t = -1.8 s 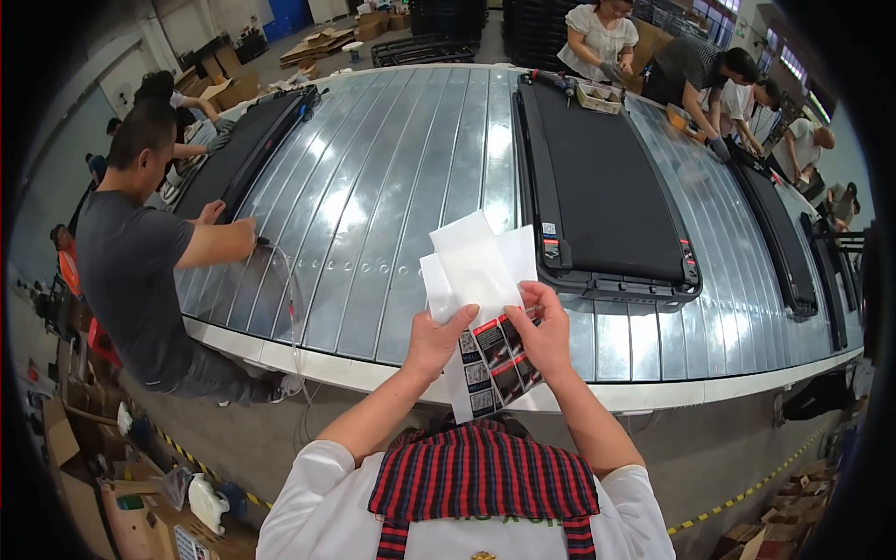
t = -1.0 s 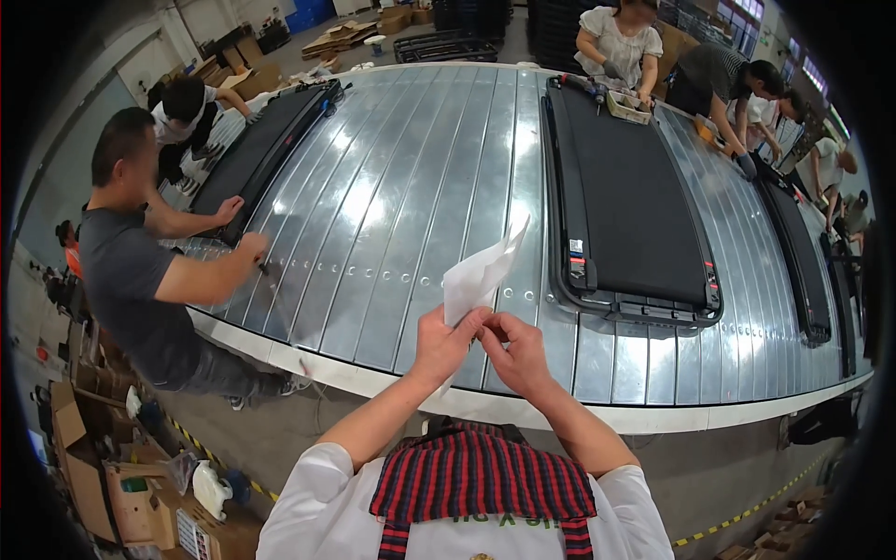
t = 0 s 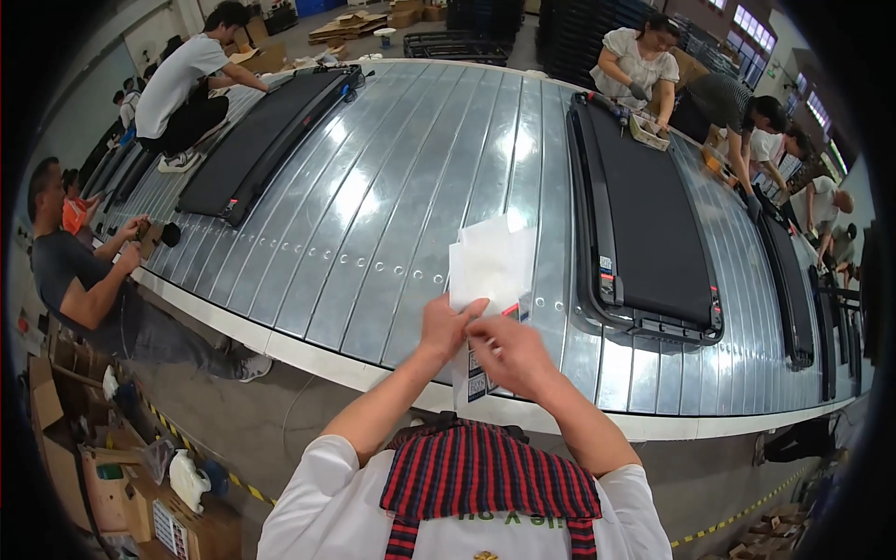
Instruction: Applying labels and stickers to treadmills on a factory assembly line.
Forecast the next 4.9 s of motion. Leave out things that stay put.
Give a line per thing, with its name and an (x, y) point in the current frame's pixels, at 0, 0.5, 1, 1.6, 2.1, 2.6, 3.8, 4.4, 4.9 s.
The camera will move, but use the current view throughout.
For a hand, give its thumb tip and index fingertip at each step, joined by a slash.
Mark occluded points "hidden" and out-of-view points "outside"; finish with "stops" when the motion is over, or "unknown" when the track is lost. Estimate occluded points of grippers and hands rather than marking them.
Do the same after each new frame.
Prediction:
bunch of white sticker sheets: (487, 291) (472, 300) (462, 318) (454, 329) (455, 349) (429, 403) (192, 382) (186, 300) (202, 260)
red and black warning sticker: (508, 315) (442, 337) (513, 256) (533, 240) (529, 260) (419, 355) (149, 357) (178, 249) (219, 212)
red and black warning sticker: hidden hidden (490, 345) (480, 369) hidden hidden hidden hidden hidden
left hand: (481, 301)/(473, 298) (471, 317)/(466, 307) (452, 315)/(453, 305) (455, 341)/(453, 331) (439, 366)/(437, 345) (409, 428)/(397, 416) (190, 399)/(195, 396) (179, 300)/(182, 300) (205, 255)/(206, 254)
right hand: (488, 335)/(488, 330) (467, 332)/(459, 322) (514, 310)/(535, 270) (492, 309)/(535, 261) (515, 334)/(540, 278) (464, 405)/(450, 354) (194, 380)/(180, 355) (206, 260)/(208, 257) (242, 216)/(244, 219)

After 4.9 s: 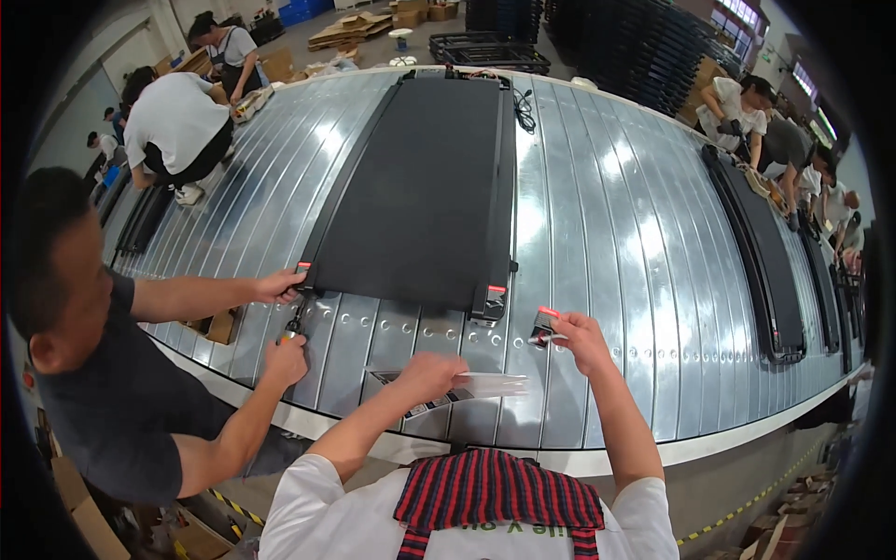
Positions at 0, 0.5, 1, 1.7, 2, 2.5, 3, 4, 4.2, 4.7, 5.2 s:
bunch of white sticker sheets: (455, 388) (457, 327) (452, 334) (452, 332) (452, 332) (452, 334) (448, 332) (390, 364) (383, 368) (458, 413) (432, 423)
red and black warning sticker: (545, 325) (503, 270) stops
red and black warning sticker: hidden hidden hidden hidden hidden hidden hidden (413, 418) (414, 423) (489, 468) (465, 484)
left hand: (464, 380)/(460, 376) (462, 314)/(461, 313) (462, 318)/(463, 312) (463, 315)/(467, 310) (470, 313)/(471, 310) (478, 316)/(475, 310) (471, 315)/(468, 310) (370, 372)/(389, 346) (374, 376)/(390, 355) (455, 423)/(458, 409) (429, 436)/(435, 421)
right hand: (555, 320)/(554, 323) (508, 273)/(511, 276) (504, 272)/(509, 276) (506, 272)/(509, 276) (507, 272)/(509, 276) (505, 277)/(514, 278) (496, 256)/(519, 258) (452, 362)/(469, 337) (430, 405)/(434, 386) (481, 446)/(486, 427) (449, 458)/(446, 441)

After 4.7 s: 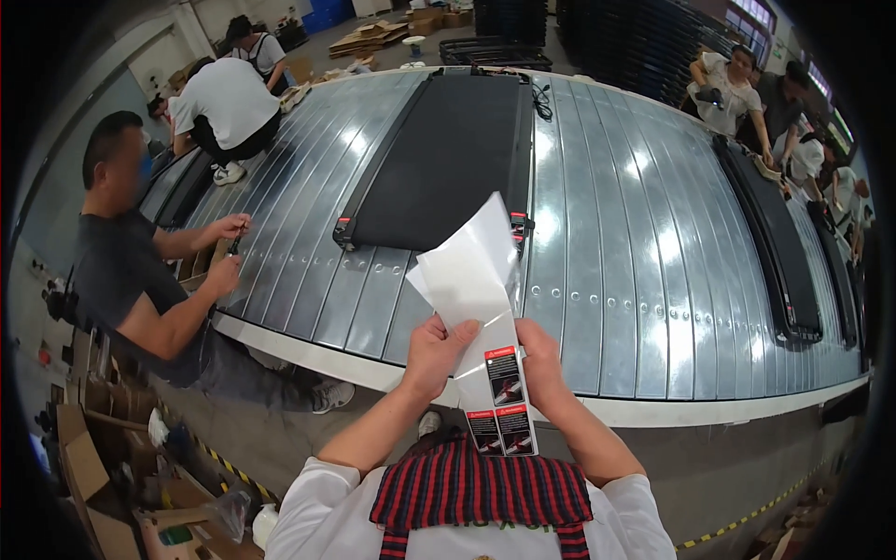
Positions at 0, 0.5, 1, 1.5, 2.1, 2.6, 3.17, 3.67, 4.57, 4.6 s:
bunch of white sticker sheets: (476, 315) (451, 316) (395, 322) (339, 282) (342, 287) (365, 302) (319, 313) (312, 290) (300, 290) (303, 289)
blue and white QR code sticker: hidden hidden hidden hidden (398, 294) (333, 315) (305, 319) (396, 258) (317, 233) (319, 233)
red and black warning sticker: (504, 375) (479, 386) (421, 381) (369, 386) (358, 334) (334, 345) (312, 354) (301, 325) (281, 304) (282, 303)
left hand: (472, 322)/(475, 316) (448, 325)/(454, 322) (389, 324)/(400, 318) (340, 325)/(352, 312) (320, 296)/(326, 283) (345, 299)/(349, 291) (310, 314)/(315, 310) (290, 278)/(306, 275) (299, 285)/(306, 285) (301, 285)/(308, 286)
right hand: (496, 351)/(501, 331) (465, 354)/(463, 337) (403, 348)/(404, 324) (358, 340)/(356, 316) (406, 288)/(404, 293) (324, 340)/(321, 326) (301, 328)/(294, 322) (374, 289)/(402, 273) (318, 269)/(328, 233) (319, 271)/(328, 236)

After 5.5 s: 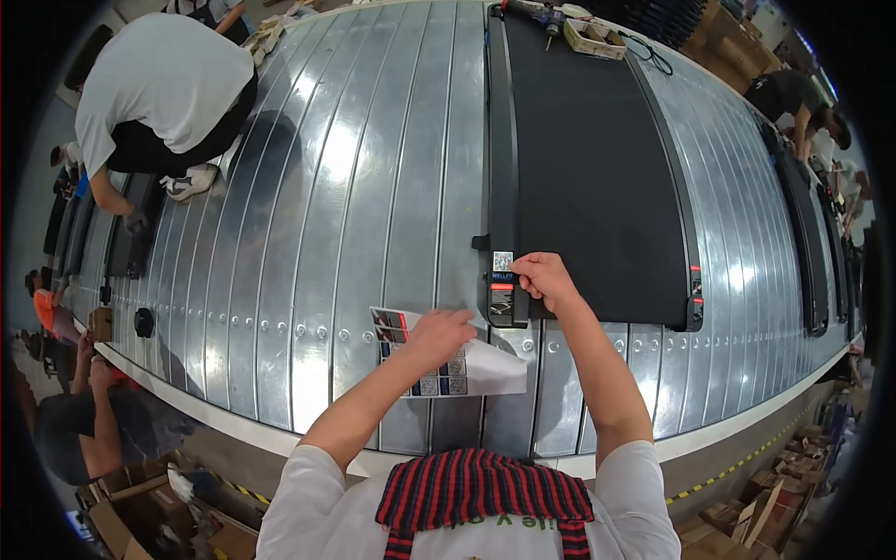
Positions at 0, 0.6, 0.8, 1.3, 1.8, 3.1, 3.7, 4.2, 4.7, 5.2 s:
bunch of white sticker sheets: (451, 364) (451, 344) (450, 344) (450, 342) (445, 341) (444, 345) (438, 349) (446, 347) stops
left hand: (459, 341)/(467, 338) (465, 319)/(469, 317) (464, 318)/(469, 316) (462, 318)/(466, 317) (460, 315)/(464, 314) (464, 319)/(465, 316) (454, 322)/(454, 322) (459, 325)/(459, 323) (467, 317)/(469, 315) (472, 315)/(468, 315)

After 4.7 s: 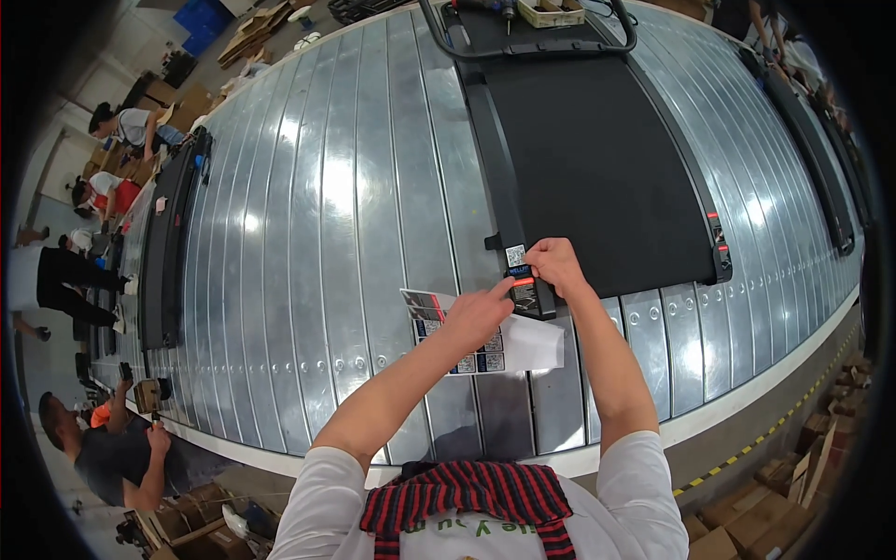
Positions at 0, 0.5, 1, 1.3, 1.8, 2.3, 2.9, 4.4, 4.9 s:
bunch of white sticker sheets: (484, 344) (482, 344) (440, 404) (369, 435) (344, 468) (340, 487) (280, 472) (264, 466) (251, 482)
red and black warning sticker: hidden hidden hidden hidden hidden hidden (304, 504) (292, 490) (296, 496)
left hand: (495, 316)/(497, 314) (501, 313)/(497, 314) (406, 391)/(407, 385) (353, 444)/(351, 436) (316, 476)/(312, 469) (311, 494)/(309, 486) (262, 486)/(260, 463) (263, 480)/(266, 465) (259, 497)/(268, 481)
right hand: (527, 259)/(528, 261) (527, 262)/(532, 260) (507, 274)/(516, 251) (486, 325)/(492, 322) unknown

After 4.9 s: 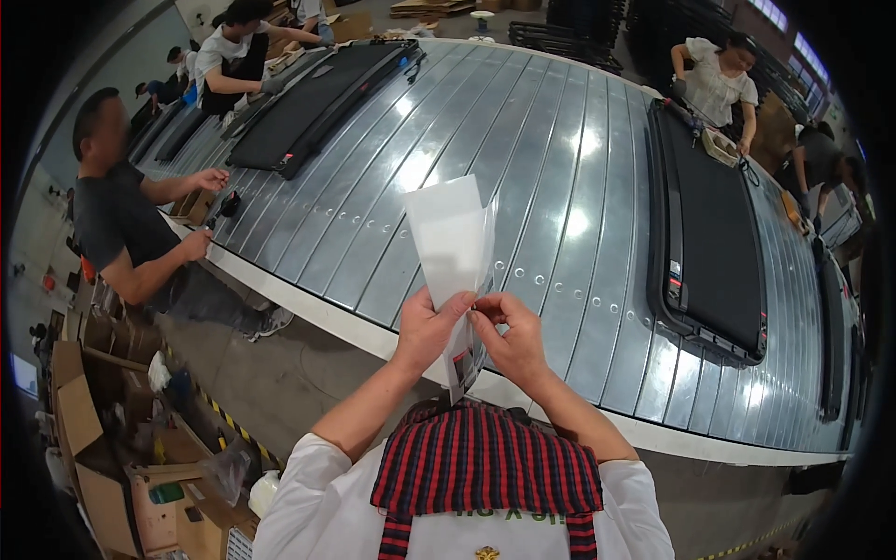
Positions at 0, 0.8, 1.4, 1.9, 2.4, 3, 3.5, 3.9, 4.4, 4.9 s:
bunch of white sticker sheets: (454, 277) (430, 307) (371, 337) (414, 362) (427, 347) (535, 370) (546, 357) (546, 366) (530, 395) (430, 441)
red and black warning sticker: (467, 330) (465, 346) (383, 372) (390, 411) (547, 361) (616, 262) (596, 288) (601, 287) (528, 354) (395, 413)
left hand: (466, 293)/(469, 290) (442, 322)/(446, 326) (382, 339)/(385, 332) (412, 378)/(416, 369) (430, 366)/(429, 351) (532, 403)/(530, 382) (526, 394)/(522, 373) (497, 390)/(500, 368) (494, 411)/(502, 396) (416, 458)/(414, 441)
right hand: (475, 315)/(480, 307) (464, 336)/(463, 340) (398, 387)/(400, 375) (402, 406)/(393, 402) (532, 377)/(541, 349) (607, 341)/(615, 277) (594, 342)/(595, 299) (597, 353)/(603, 302) (563, 385)/(541, 360) (445, 422)/(406, 419)

